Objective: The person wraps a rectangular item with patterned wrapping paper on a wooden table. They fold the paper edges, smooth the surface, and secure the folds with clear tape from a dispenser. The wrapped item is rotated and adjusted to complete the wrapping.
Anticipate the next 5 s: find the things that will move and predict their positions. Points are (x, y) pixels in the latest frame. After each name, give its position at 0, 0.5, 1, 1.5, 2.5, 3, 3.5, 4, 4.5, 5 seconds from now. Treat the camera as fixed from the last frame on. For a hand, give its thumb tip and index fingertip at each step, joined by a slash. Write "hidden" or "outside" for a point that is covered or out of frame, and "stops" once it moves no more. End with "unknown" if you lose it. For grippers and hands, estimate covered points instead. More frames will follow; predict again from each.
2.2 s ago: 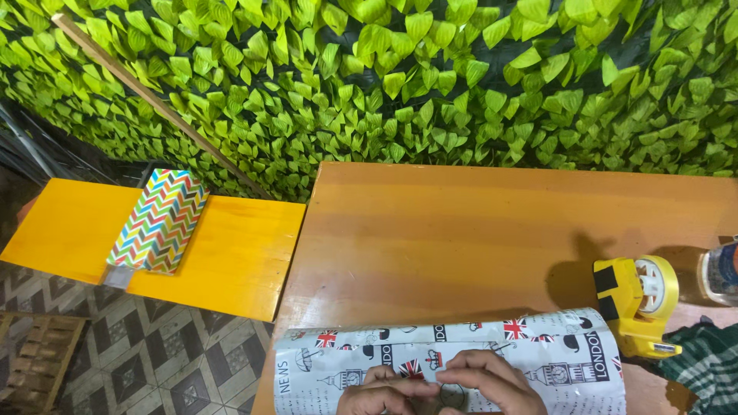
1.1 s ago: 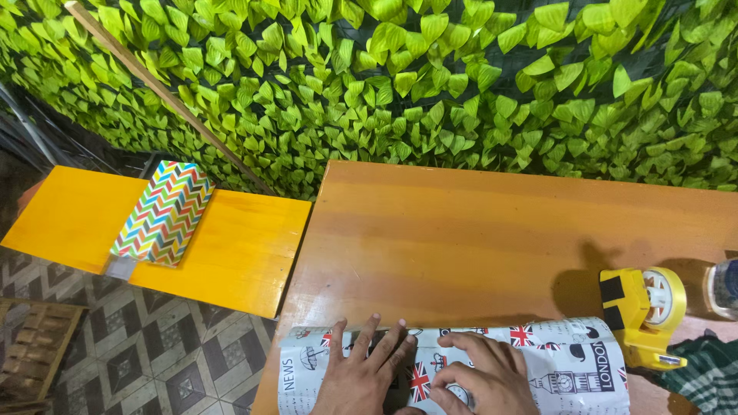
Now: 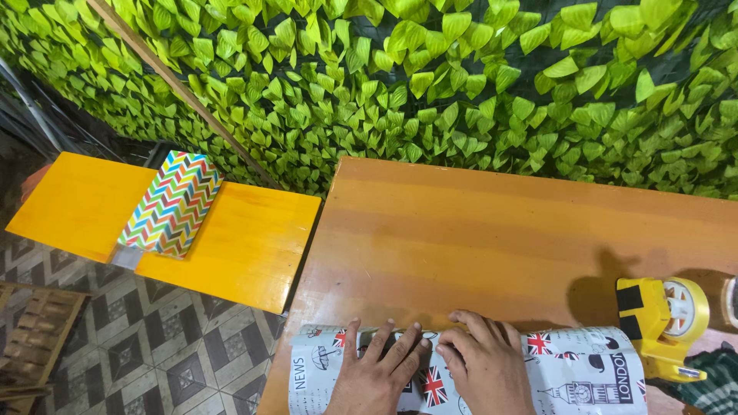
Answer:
package in white London-print wrapping paper: (465, 373) (467, 374) (465, 374) (464, 375) (473, 378) (467, 375) (478, 375) (483, 371) (476, 374) (457, 377)
left hand: (409, 379)/(420, 342) (406, 378)/(421, 342) (408, 385)/(420, 344) (430, 413)/(419, 342) outside/(480, 346) outside/(514, 349) outside/(579, 366) outside/(628, 391) outside/(593, 412) outside
right hand: (440, 350)/(444, 338) (445, 376)/(444, 352) (440, 389)/(442, 353) (439, 397)/(449, 359) (533, 389)/(541, 361) (708, 392)/(707, 375) (664, 351)/(656, 350) (672, 377)/(671, 377) (640, 380)/(647, 380) outside

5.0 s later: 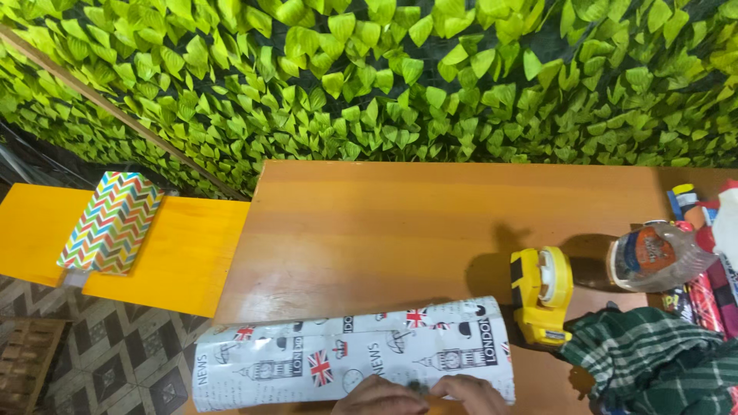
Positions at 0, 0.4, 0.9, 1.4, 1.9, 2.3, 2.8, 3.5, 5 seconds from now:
left hand: (410, 414)/(413, 404) (345, 410)/(349, 400) outside/(326, 411) (340, 413)/(342, 408) (355, 401)/(353, 400) (350, 386)/(350, 386) (354, 384)/(357, 375) (368, 384)/(370, 349) (366, 381)/(371, 347)
right hand: (448, 406)/(446, 393) (399, 411)/(401, 405) outside/(377, 408) (396, 404)/(403, 392) (426, 401)/(420, 375) (404, 384)/(412, 380) (379, 381)/(391, 376) (404, 341)/(415, 332) (397, 336)/(414, 330)

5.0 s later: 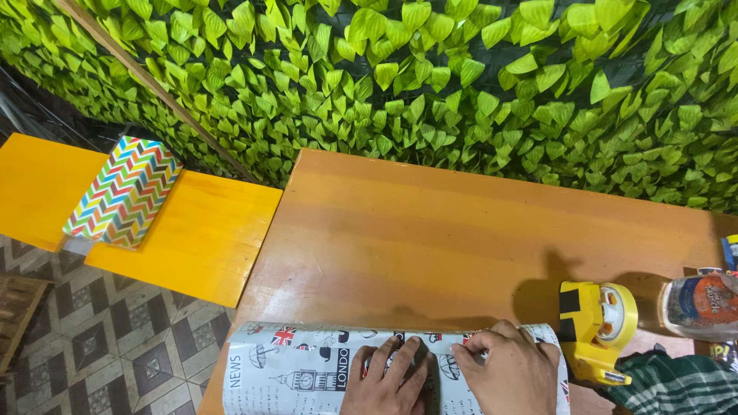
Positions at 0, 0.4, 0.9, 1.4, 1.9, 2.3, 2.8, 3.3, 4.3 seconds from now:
package in white London-print wrapping paper: (395, 373) (397, 375) (398, 373) (396, 372) (396, 370) (401, 365) (401, 346) (382, 292) (404, 288)
left hand: (414, 392)/(425, 358) (415, 389)/(423, 357) (428, 395)/(426, 355) (425, 393)/(426, 355) (388, 392)/(392, 351) (313, 376)/(314, 335) (297, 373)/(309, 344) (329, 367)/(335, 322) (402, 385)/(416, 368)
right hand: (456, 350)/(472, 346) (462, 349)/(509, 322) (453, 351)/(476, 318) (458, 345)/(470, 311) (446, 349)/(455, 318) (344, 401)/(363, 337) (424, 346)/(439, 316) (404, 329)/(423, 298) (465, 375)/(475, 345)

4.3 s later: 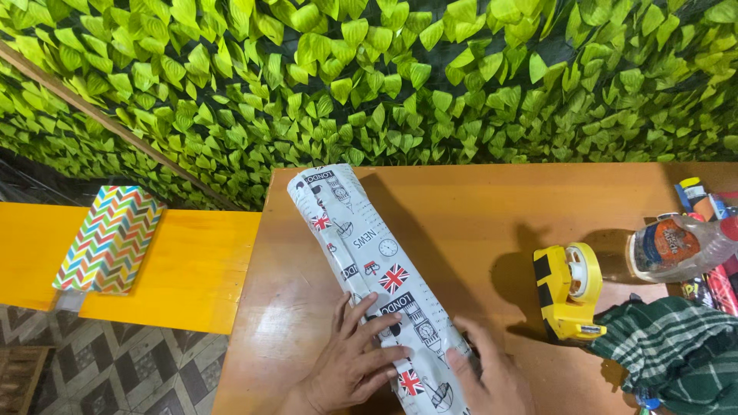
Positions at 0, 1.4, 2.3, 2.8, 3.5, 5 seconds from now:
package in white London-print wrapping paper: (386, 285) (378, 272) (384, 252) (389, 247) (388, 244) (383, 248)
left hand: (394, 375)/(402, 355) (395, 354)/(355, 317) (389, 331)/(357, 299) (386, 338)/(361, 298) (388, 330)/(352, 293) (376, 324)/(381, 278)
right hand: (455, 357)/(463, 327) (421, 342)/(446, 331) (403, 336)/(402, 299) (402, 313)/(393, 285) (421, 329)/(428, 277) (425, 361)/(420, 346)

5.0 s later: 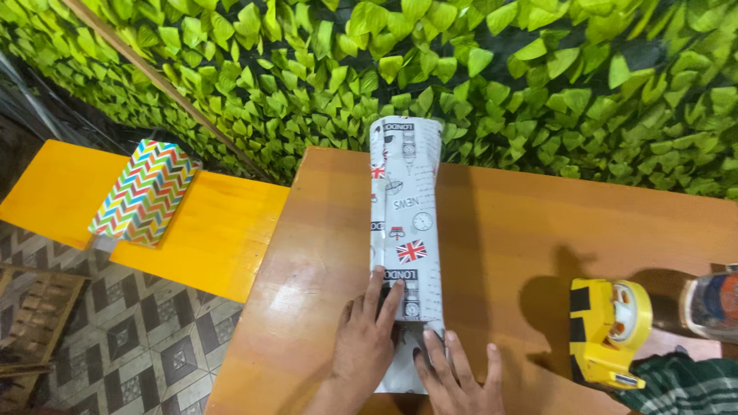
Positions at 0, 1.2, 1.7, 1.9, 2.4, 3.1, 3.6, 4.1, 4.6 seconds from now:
left hand: (386, 327)/(398, 281) (381, 331)/(389, 289) (377, 328)/(363, 288) (381, 322)/(377, 313) (389, 344)/(376, 323) (384, 341)/(377, 324) (376, 357)/(374, 323) (375, 356)/(366, 351) (380, 330)/(370, 331)
right hand: (431, 375)/(429, 358) (393, 368)/(397, 348) (394, 365)/(405, 343) (396, 368)/(404, 340) (388, 304)/(374, 273) (395, 302)/(377, 268) (393, 303)/(360, 262) stops

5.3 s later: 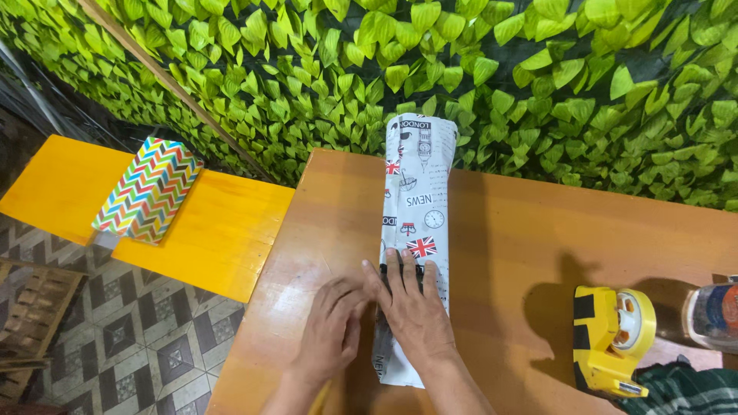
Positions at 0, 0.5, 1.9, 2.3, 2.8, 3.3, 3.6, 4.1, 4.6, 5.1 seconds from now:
left hand: (360, 317)/(365, 298) (423, 328)/(440, 287) (428, 316)/(441, 277) (426, 318)/(446, 271) (419, 315)/(448, 272) (430, 322)/(451, 272) (426, 324)/(448, 272) (423, 315)/(449, 272) (436, 317)/(464, 284) (438, 334)/(454, 282)
right hand: (396, 300)/(372, 257) (435, 350)/(466, 332) (430, 352)/(454, 349) (429, 382)/(457, 343) (442, 362)/(455, 360) (448, 349)/(450, 356) (444, 358)/(446, 350) (429, 363)/(438, 339) (435, 366)/(443, 334) (424, 371)/(428, 341)

